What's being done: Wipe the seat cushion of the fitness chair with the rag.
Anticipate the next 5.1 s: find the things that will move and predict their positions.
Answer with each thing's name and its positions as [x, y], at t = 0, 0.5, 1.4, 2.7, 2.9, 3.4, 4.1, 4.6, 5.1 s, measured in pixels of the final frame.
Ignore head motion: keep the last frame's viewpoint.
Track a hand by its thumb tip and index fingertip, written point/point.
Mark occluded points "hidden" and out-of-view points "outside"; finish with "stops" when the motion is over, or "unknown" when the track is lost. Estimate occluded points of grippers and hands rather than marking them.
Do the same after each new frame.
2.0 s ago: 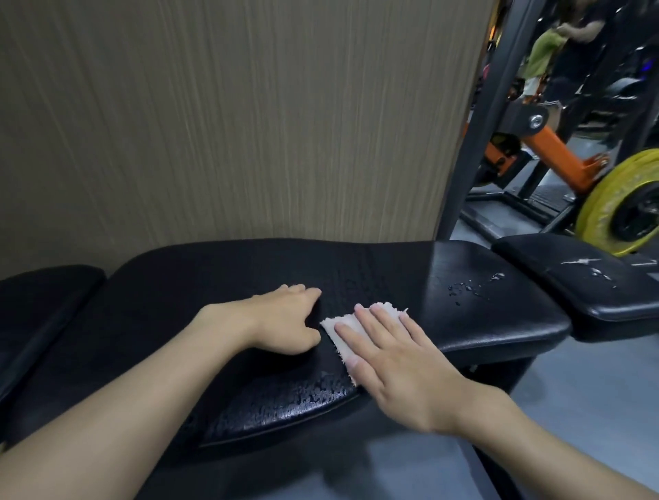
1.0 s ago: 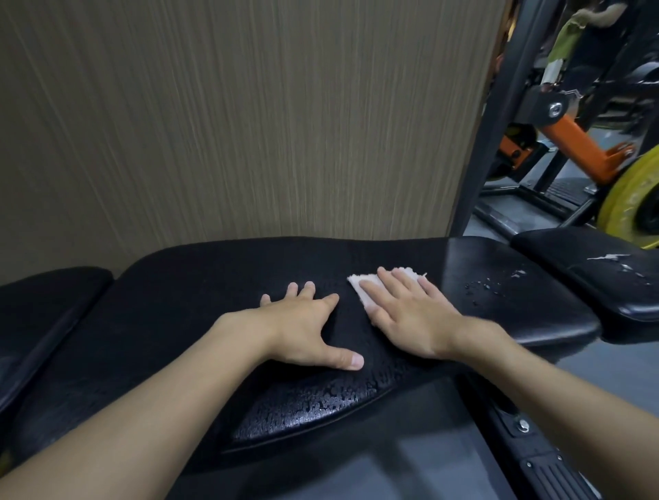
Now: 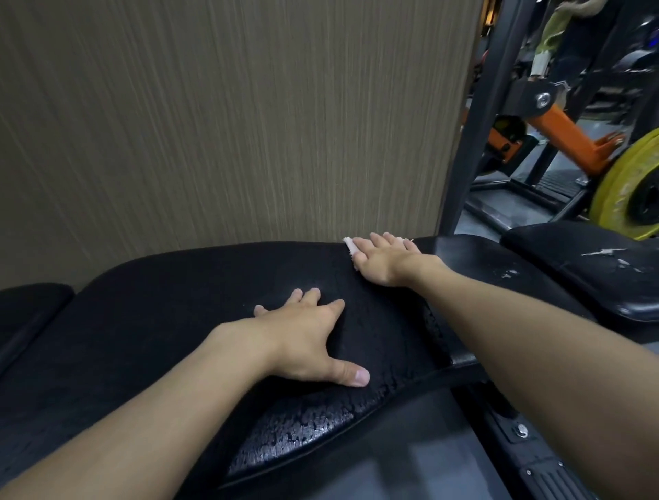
small white rag with zigzag edges: [360, 245] [410, 334] [392, 253] [422, 264] [455, 306] [435, 259] [480, 296] [465, 258] [476, 256]
left hand: [368, 380]/[341, 296] [370, 378]/[341, 293] [399, 367]/[368, 285] [421, 353]/[388, 277] [427, 355]/[386, 276] [453, 357]/[408, 277] [449, 352]/[409, 270] [478, 359]/[436, 276] [474, 357]/[436, 275]
right hand: [353, 249]/[355, 238] [416, 357]/[390, 315] [386, 263]/[379, 245] [419, 269]/[407, 251] [459, 318]/[433, 286] [433, 261]/[425, 245] [486, 297]/[459, 277] [461, 260]/[456, 244] [477, 259]/[471, 242]

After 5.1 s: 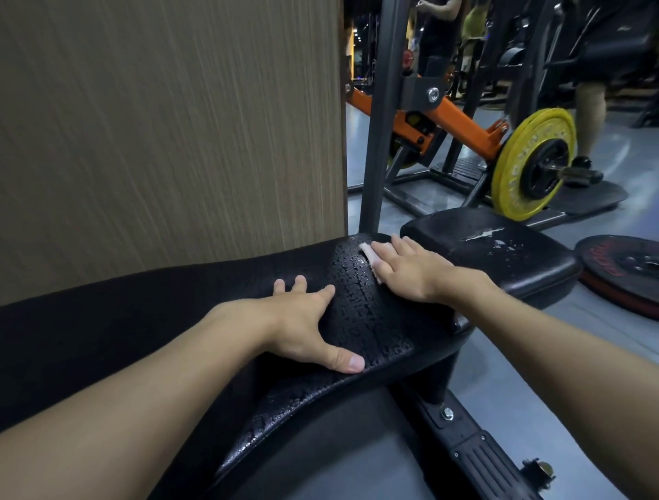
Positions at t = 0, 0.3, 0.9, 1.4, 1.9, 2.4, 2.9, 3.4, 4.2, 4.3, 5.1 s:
small white rag with zigzag edges: [374, 255] [412, 295] [412, 277] [370, 266] [363, 237] [255, 257] [84, 289] outside [241, 284] [284, 272] [364, 282]
left hand: [360, 368]/[330, 282] [362, 365]/[330, 280] [330, 353]/[304, 287] [324, 352]/[303, 285] [318, 349]/[300, 287] [97, 375]/[108, 327] outside outside [197, 416]/[195, 348] [221, 408]/[217, 341] [164, 423]/[166, 357]
right hand: [372, 258]/[371, 240] [410, 303]/[401, 274] [436, 270]/[417, 271] [362, 266]/[366, 252] [356, 241]/[362, 238] [221, 272]/[240, 259] [33, 314]/[69, 290] outside [234, 299]/[229, 274] [275, 286]/[271, 263] [338, 304]/[343, 276]

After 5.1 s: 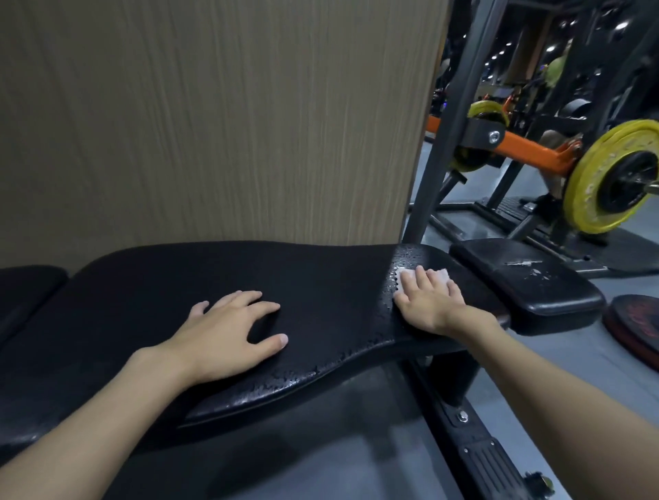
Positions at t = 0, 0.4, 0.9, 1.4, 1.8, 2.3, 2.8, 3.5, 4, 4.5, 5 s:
small white rag with zigzag edges: [420, 278] [292, 285] [88, 305] [143, 331] [340, 310] [475, 295] [345, 328] [42, 402] outside [25, 328] [88, 266]
left hand: [288, 334]/[281, 297] [176, 351]/[178, 318] [17, 397]/outside [84, 384]/[74, 346] [296, 359]/[286, 324] [322, 358]/[311, 320] [239, 390]/[258, 340] outside/[41, 357] outside outside [73, 326]/[76, 290]
right hand: [398, 290]/[401, 272] [266, 301]/[276, 278] [51, 336]/[67, 303] [128, 360]/[121, 326] [330, 329]/[320, 299] [459, 305]/[456, 289] [332, 345]/[326, 321] outside/[38, 396] outside [19, 319]/[19, 330] [79, 270]/[78, 269]

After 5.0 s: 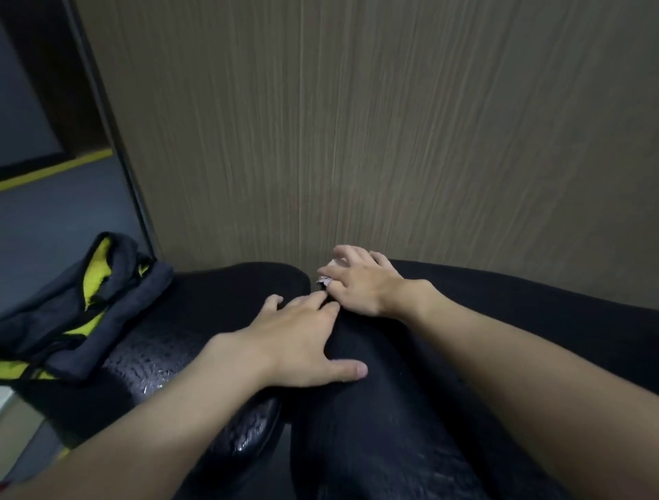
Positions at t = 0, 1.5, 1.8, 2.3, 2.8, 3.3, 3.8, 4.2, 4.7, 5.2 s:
small white rag with zigzag edges: [332, 274] [634, 309] outside outside outside outside outside outside [365, 489] outside
left hand: [366, 365]/[338, 307] outside/[643, 312] outside outside outside outside outside outside/[533, 476] [354, 439]/[380, 426] outside
right hand: [329, 279]/[316, 274] [642, 304]/[637, 318] outside outside outside outside outside outside outside/[351, 474] outside

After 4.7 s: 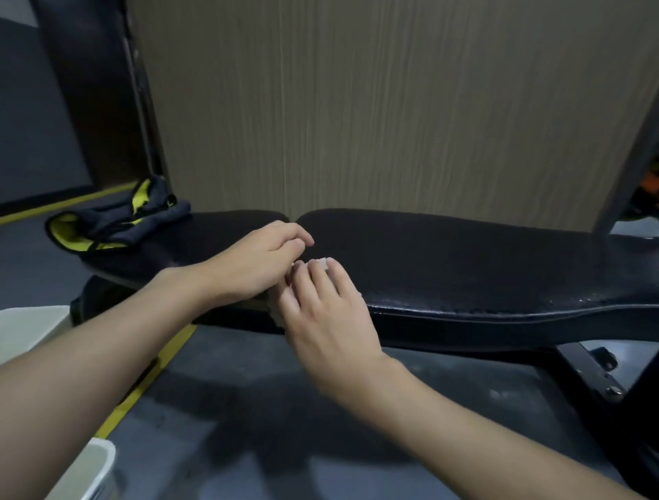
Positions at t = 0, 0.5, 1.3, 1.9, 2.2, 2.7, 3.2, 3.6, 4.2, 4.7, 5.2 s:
small white rag with zigzag edges: [307, 276] [549, 282] outside outside outside outside outside outside outside outside outside
left hand: [298, 239]/[317, 242] [530, 249]/[527, 269] outside outside outside outside outside outside outside outside outside
right hand: [302, 311]/[300, 275] [558, 292]/[540, 272] outside outside outside outside outside outside outside outside outside

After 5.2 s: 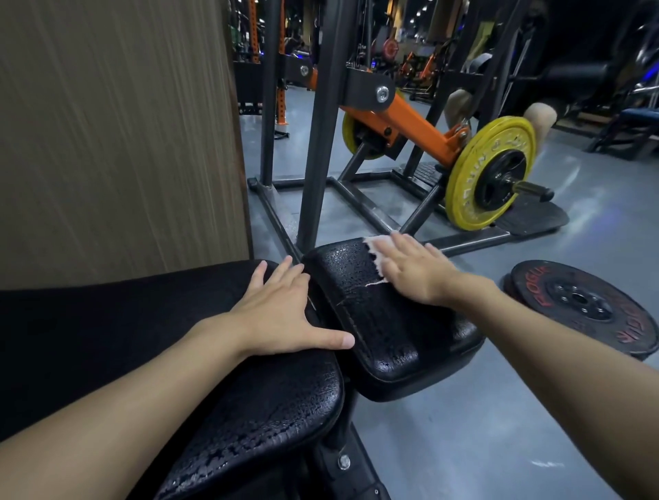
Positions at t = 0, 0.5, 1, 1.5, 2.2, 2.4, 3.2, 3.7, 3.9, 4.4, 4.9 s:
small white rag with zigzag edges: [381, 250] [359, 304] [408, 307] [313, 259] [381, 360] [446, 352] [475, 302] [397, 238] [366, 232] [298, 251] [324, 270]
left hand: [353, 344]/[314, 270] [317, 310]/[313, 270] [335, 318]/[313, 267] [286, 289]/[293, 243] [318, 281]/[314, 268] [332, 280]/[320, 263] [343, 300]/[308, 265] [347, 298]/[309, 259] [343, 304]/[297, 254] [340, 298]/[262, 249] [301, 322]/[282, 276]
right hand: [386, 259]/[377, 236] [371, 322]/[347, 285] [420, 320]/[399, 283] [303, 268]/[298, 255] [379, 415]/[356, 370] [429, 380]/[427, 333] [444, 302]/[474, 297] [377, 242]/[400, 235] [354, 236]/[363, 235] [306, 261]/[287, 240] [325, 315]/[312, 308]

